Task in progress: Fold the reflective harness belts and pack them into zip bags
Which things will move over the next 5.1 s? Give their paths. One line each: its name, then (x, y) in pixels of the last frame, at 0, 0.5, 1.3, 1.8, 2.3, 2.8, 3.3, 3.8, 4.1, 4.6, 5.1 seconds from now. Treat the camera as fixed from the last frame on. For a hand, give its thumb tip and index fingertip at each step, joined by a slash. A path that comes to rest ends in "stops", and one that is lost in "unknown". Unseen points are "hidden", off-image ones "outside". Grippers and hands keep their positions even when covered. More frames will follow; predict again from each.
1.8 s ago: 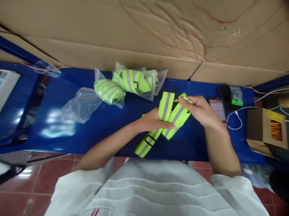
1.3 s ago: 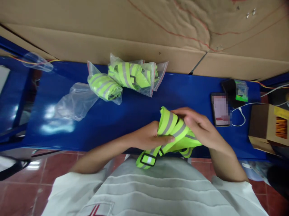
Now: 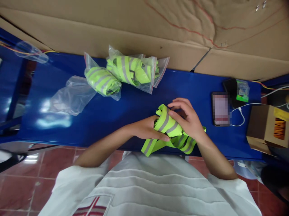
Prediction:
neon yellow reflective harness belt: (170, 129) (170, 123) (162, 129) (178, 116) (184, 110) (179, 114) (175, 112) (172, 117) (171, 118) (166, 123) (169, 121)
left hand: (172, 142)/(171, 135) (173, 137)/(175, 132) (170, 136)/(170, 140) (174, 142)/(178, 132) (160, 109)/(159, 114) (159, 118)/(160, 104) (175, 132)/(175, 112) (175, 137)/(178, 123) (172, 137)/(176, 131) (170, 135)/(171, 132) (176, 132)/(178, 127)
right hand: (169, 113)/(168, 105) (167, 113)/(167, 105) (163, 125)/(158, 116) (181, 106)/(182, 103) (189, 103)/(191, 99) (186, 107)/(188, 100) (179, 104)/(180, 100) (174, 102)/(171, 101) (175, 102)/(169, 105) (161, 132)/(166, 102) (166, 111)/(169, 99)

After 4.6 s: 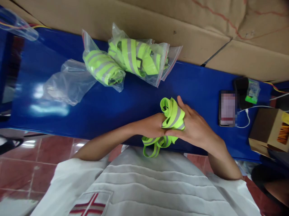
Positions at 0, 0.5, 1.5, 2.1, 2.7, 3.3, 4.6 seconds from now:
neon yellow reflective harness belt: (172, 120) (175, 119) (178, 112) (172, 110) (184, 102) (176, 110) (172, 107)
clear plastic zip bag: (69, 83) (69, 83) (69, 83) (69, 83) (69, 83) (69, 83) (71, 109)
left hand: (176, 133)/(177, 131) (184, 131)/(184, 125) (171, 134)/(167, 128) (171, 127)/(166, 125) (175, 114)/(171, 115) (172, 123)/(174, 102) (89, 125)/(58, 101)
right hand: (166, 130)/(173, 98) (174, 108)/(177, 94) (185, 100)/(177, 105) (177, 110)/(175, 99) (179, 106)/(181, 103) (185, 111)/(175, 111) (168, 113)/(170, 105)

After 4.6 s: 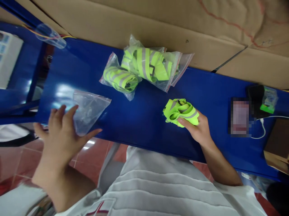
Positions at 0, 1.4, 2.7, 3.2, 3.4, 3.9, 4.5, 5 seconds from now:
neon yellow reflective harness belt: (181, 112) (182, 117) (178, 120) (175, 122) (173, 123) (175, 125) (177, 127) (171, 130)
clear plastic zip bag: (88, 110) (148, 124) (146, 120) (146, 124) (144, 125) (149, 127) (149, 126) (147, 125)
left hand: (102, 125)/(79, 102) (159, 133)/(161, 109) (160, 122)/(163, 114) (158, 130)/(173, 116) (158, 128)/(173, 115) (165, 136)/(171, 108) (166, 135)/(174, 112) (165, 129)/(173, 115)
right hand: (177, 119)/(179, 110) (182, 123)/(181, 111) (176, 125)/(173, 115) (173, 126)/(170, 116) (170, 131)/(170, 114) (173, 126)/(172, 113) (171, 128)/(173, 116) (163, 141)/(167, 118)

